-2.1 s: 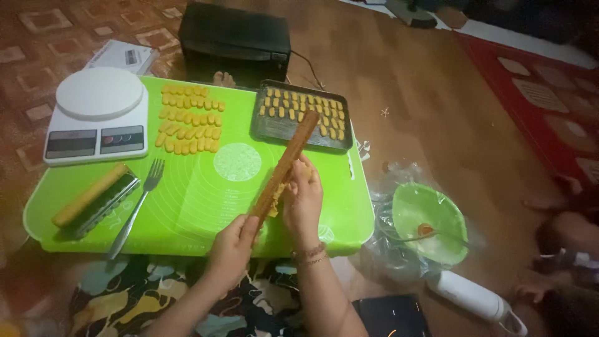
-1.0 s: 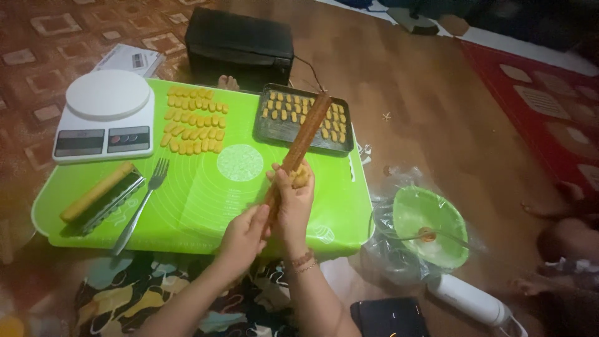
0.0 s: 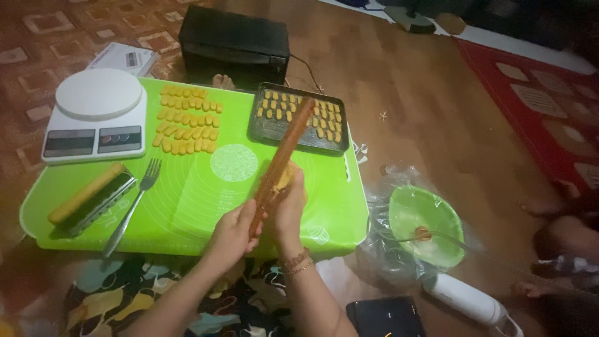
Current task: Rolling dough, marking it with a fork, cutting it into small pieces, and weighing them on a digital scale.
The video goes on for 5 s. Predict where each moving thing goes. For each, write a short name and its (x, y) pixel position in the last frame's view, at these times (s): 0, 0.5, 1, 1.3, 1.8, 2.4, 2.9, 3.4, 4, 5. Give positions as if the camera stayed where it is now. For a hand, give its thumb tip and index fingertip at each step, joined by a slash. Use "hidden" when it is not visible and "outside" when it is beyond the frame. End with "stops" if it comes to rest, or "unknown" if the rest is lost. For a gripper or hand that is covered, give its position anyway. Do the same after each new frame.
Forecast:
wooden rolling pin: (281, 163) (277, 162) (277, 167) (283, 170) (274, 163) (276, 161) (277, 164) (286, 173) (255, 181) (283, 161)
lump of yellow dough: (285, 177) (288, 169) (288, 175) (287, 175) (284, 176) (291, 166) (294, 171) (305, 175) (265, 190) (281, 190)
left hand: (252, 198)/(263, 221) (246, 192)/(259, 233) (247, 192)/(269, 221) (252, 195)/(274, 225) (247, 196)/(266, 218) (252, 195)/(264, 220) (254, 197)/(262, 225) (247, 210)/(262, 228) (225, 218)/(243, 237) (257, 197)/(266, 215)
right hand: (293, 170)/(281, 162) (281, 173)/(289, 155) (287, 170)/(284, 169) (303, 169)/(290, 176) (300, 171)/(272, 163) (285, 167)/(274, 156) (289, 168)/(275, 158) (294, 170)/(287, 167) (278, 173)/(264, 170) (293, 169)/(267, 167)

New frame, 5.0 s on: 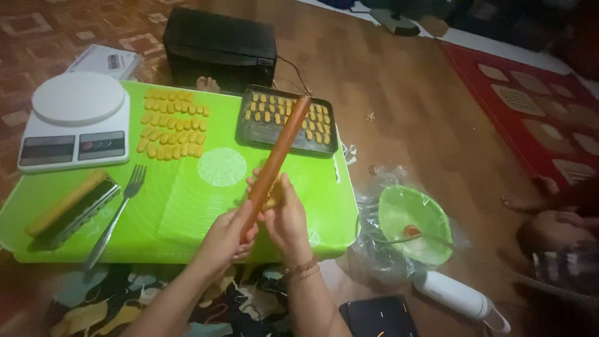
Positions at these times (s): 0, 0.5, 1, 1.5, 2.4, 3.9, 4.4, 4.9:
wooden rolling pin: (274, 166) (271, 157) (276, 168) (279, 161) (238, 164) (277, 189) (264, 188) (281, 205)
left hand: (249, 202)/(258, 221) (254, 189)/(263, 211) (249, 192)/(268, 215) (256, 196)/(271, 220) (221, 200)/(236, 218) (254, 262)/(234, 250) (241, 242)/(223, 240) (249, 257)/(243, 237)
right hand: (285, 174)/(259, 172) (277, 185)/(282, 171) (281, 195)/(286, 167) (270, 191)/(277, 176) (265, 194)/(267, 197) (312, 168)/(246, 157) (296, 177)/(239, 156) (334, 173)/(300, 146)

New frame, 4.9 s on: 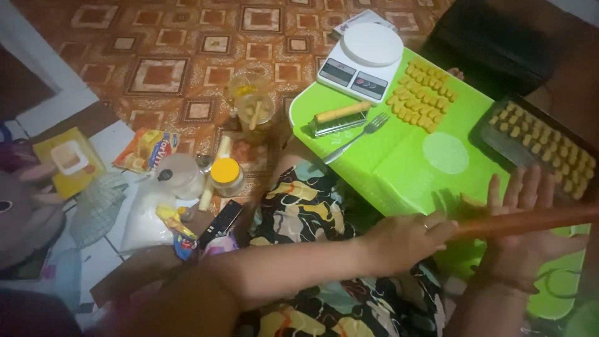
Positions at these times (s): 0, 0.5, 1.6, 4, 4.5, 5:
wooden rolling pin: (524, 222) (494, 228) hidden hidden hidden hidden
lump of yellow dough: hidden hidden (506, 206) (521, 212) (521, 208) (518, 213)
left hand: (444, 242)/(455, 223) (421, 250)/(424, 230) (365, 170)/(375, 176) unknown
right hand: (593, 235)/(553, 182) outside/(550, 179) (497, 206)/(508, 191) (508, 196)/(525, 194) (511, 196)/(523, 193) (509, 204)/(513, 200)

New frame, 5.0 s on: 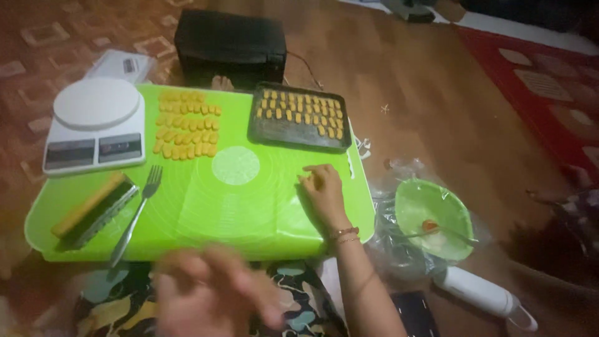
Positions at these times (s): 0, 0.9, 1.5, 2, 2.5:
lump of yellow dough: (312, 179) (318, 178) (319, 184) (252, 208) hidden
left hand: (181, 294)/(207, 274) (26, 268)/(20, 237) (17, 250)/(26, 244) (44, 250)/(39, 235) (126, 240)/(120, 230)
right hand: (302, 177)/(304, 171) (322, 149)/(320, 159) (317, 194)/(317, 177) (246, 229)/(249, 191) (219, 199)/(232, 168)

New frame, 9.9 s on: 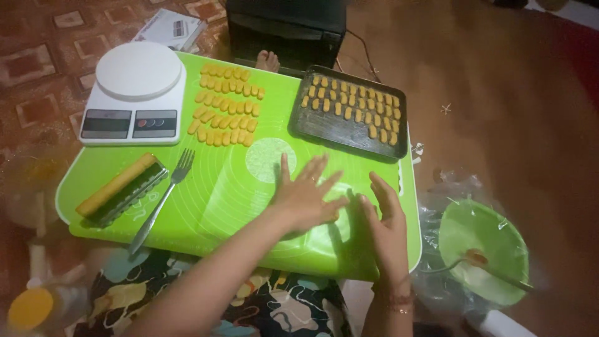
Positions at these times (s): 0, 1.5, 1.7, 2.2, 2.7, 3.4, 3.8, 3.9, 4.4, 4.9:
lump of yellow dough: (328, 214) (324, 207) (319, 209) (298, 201) (303, 197) (303, 206) (322, 206) (325, 204) (308, 205) (313, 201)
left hand: (347, 198)/(339, 172) (343, 177)/(330, 148) (347, 186)/(334, 152) (377, 194)/(368, 158) (376, 201)/(369, 159) (392, 210)/(379, 171) (352, 190)/(340, 157) (356, 192)/(344, 156) (216, 143)/(212, 107) (228, 181)/(208, 128)
right hand: (358, 196)/(373, 170) (356, 181)/(355, 171) (366, 170)/(363, 162) (396, 197)/(393, 184) (387, 204)/(382, 191) (403, 212)/(393, 200) (403, 212)/(394, 200) (401, 209)/(392, 196) (329, 214)/(354, 179) (277, 190)/(293, 155)

